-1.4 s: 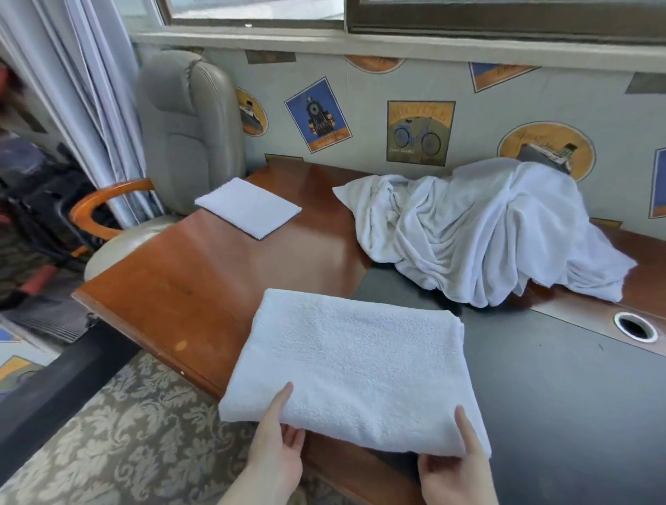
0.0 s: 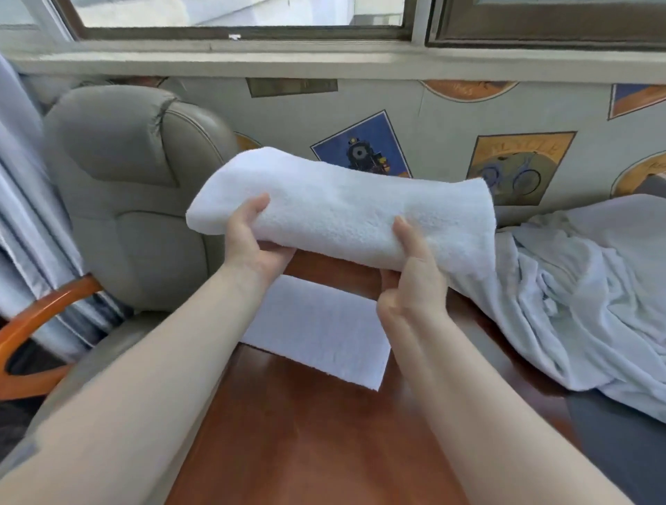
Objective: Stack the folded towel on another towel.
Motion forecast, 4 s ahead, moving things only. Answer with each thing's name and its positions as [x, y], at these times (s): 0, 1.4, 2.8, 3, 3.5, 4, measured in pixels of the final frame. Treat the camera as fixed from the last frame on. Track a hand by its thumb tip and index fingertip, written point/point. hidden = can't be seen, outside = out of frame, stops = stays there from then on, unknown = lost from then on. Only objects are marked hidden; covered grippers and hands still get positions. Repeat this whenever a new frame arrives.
folded white towel: [343, 213] [325, 305] [354, 314] stops
large loose white bath towel: [614, 292] [614, 292] [623, 303] [646, 334] outside outside
left hand: [276, 198]/[277, 196] [331, 330]/[319, 301] outside outside outside outside
right hand: [386, 219]/[406, 218] [345, 359]/[355, 322] outside outside outside outside

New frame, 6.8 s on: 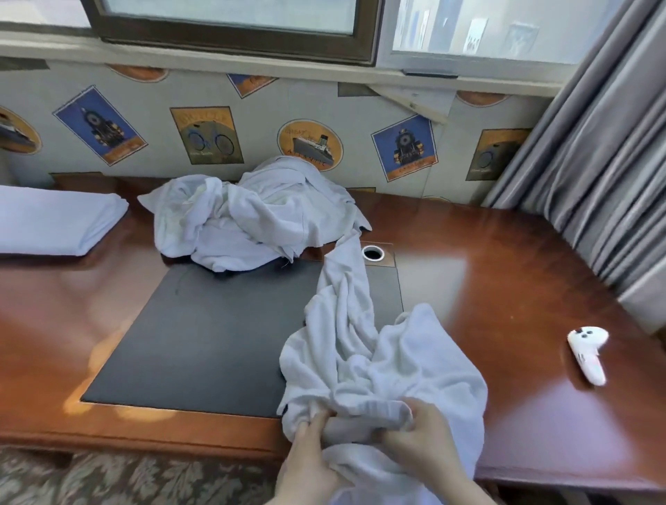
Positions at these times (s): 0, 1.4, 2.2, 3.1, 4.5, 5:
large loose white bath towel: [375, 385] [394, 311] [185, 385] outside [38, 290] [29, 289]
left hand: [357, 461]/[332, 403] [344, 342]/[328, 344] outside/[6, 396] outside outside [23, 400]/[45, 395]
right hand: [375, 447]/[382, 433] [390, 134]/[357, 160] [176, 363]/[185, 332] [8, 276]/[5, 273] outside [32, 434]/[18, 423]

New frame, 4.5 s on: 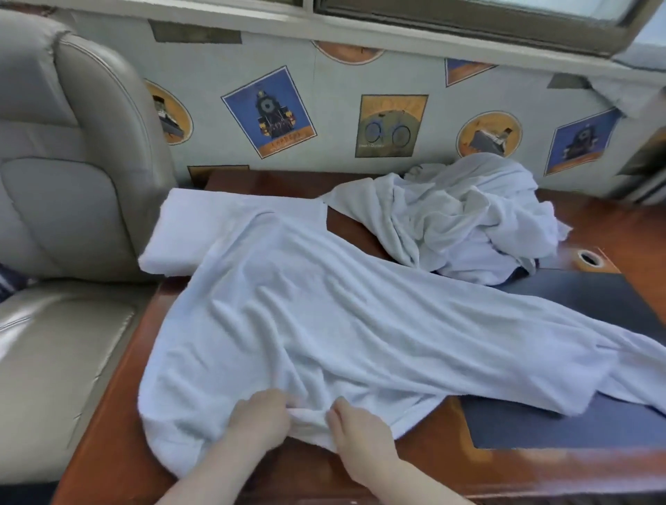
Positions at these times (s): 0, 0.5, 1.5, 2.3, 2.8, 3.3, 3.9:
large loose white bath towel: [364, 328] [404, 338] [553, 346] outside [578, 356] [660, 353] [638, 331]
left hand: [283, 415]/[288, 413] [466, 462]/[450, 449] [633, 383]/[619, 362] outside [608, 421]/[587, 425] outside outside
right hand: [330, 407]/[337, 415] [526, 503]/[515, 495] outside outside [647, 360]/[619, 345] [634, 349]/[608, 357] [647, 319]/[624, 327]

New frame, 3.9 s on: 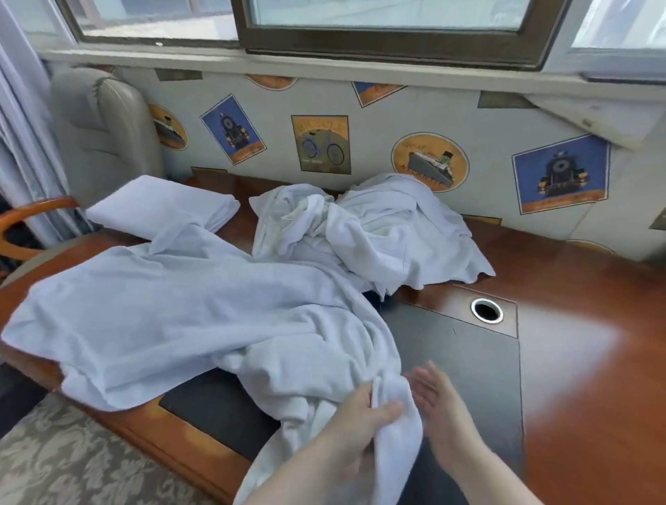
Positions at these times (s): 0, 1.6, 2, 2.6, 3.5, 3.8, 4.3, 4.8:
large loose white bath towel: [245, 323] [406, 345] [446, 386] [411, 422] [318, 418] [268, 390] [203, 331] [119, 321]
left hand: [401, 410]/[405, 403] outside/[453, 475] outside outside [145, 479]/[155, 440] [115, 421]/[128, 392] [77, 387]/[101, 351] [21, 312]/[19, 315]
right hand: [414, 368]/[401, 374] [533, 487]/[539, 487] unknown

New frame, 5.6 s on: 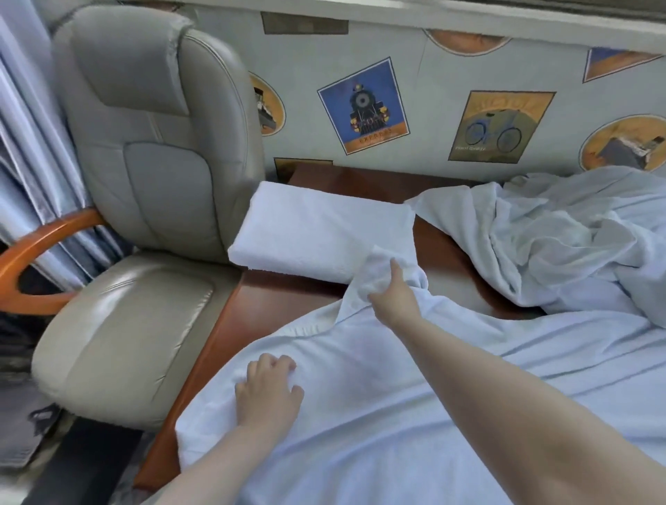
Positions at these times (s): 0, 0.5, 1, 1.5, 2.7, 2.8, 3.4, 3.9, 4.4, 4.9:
large loose white bath towel: [458, 406] [411, 364] [358, 342] [418, 392] [603, 463] [642, 477] outside outside outside outside
left hand: [295, 379]/[296, 359] [339, 378]/[335, 329] [271, 368]/[280, 328] [228, 400]/[225, 400] [413, 298]/[419, 290] [488, 311]/[479, 308] outside outside outside outside
right hand: [374, 295]/[396, 258] [364, 218]/[368, 218] [269, 227]/[271, 208] outside/[187, 484] [425, 465]/[419, 422] outside/[489, 459] outside outside outside outside

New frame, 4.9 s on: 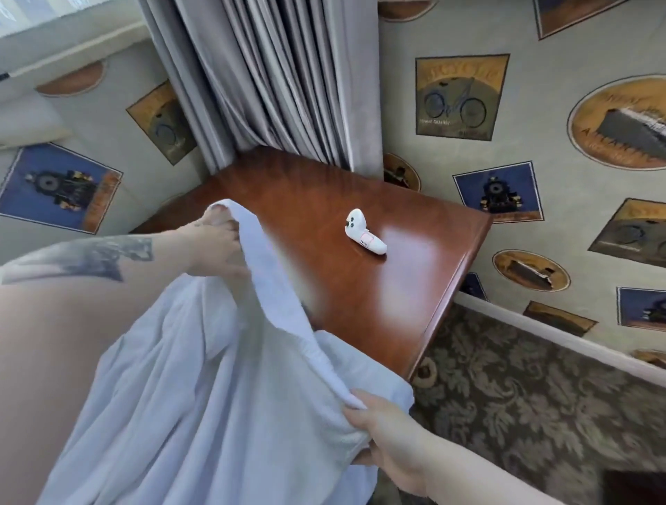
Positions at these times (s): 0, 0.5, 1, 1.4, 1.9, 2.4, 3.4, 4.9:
large loose white bath towel: [229, 401] [247, 380] [265, 404] [225, 429] [230, 483] [239, 477] outside outside
left hand: [249, 271]/[236, 259] [203, 222]/[224, 196] [274, 285]/[276, 279] [423, 417]/[398, 389] [399, 428]/[392, 403] [396, 397]/[388, 404] [394, 335]/[397, 323] [233, 417]/[225, 427]
right hand: [344, 411]/[325, 402] [383, 384]/[369, 393] [385, 389]/[396, 376] [408, 382]/[403, 371] [412, 401]/[406, 401] [426, 411]/[412, 407] [407, 329]/[387, 317] [195, 259]/[203, 259]

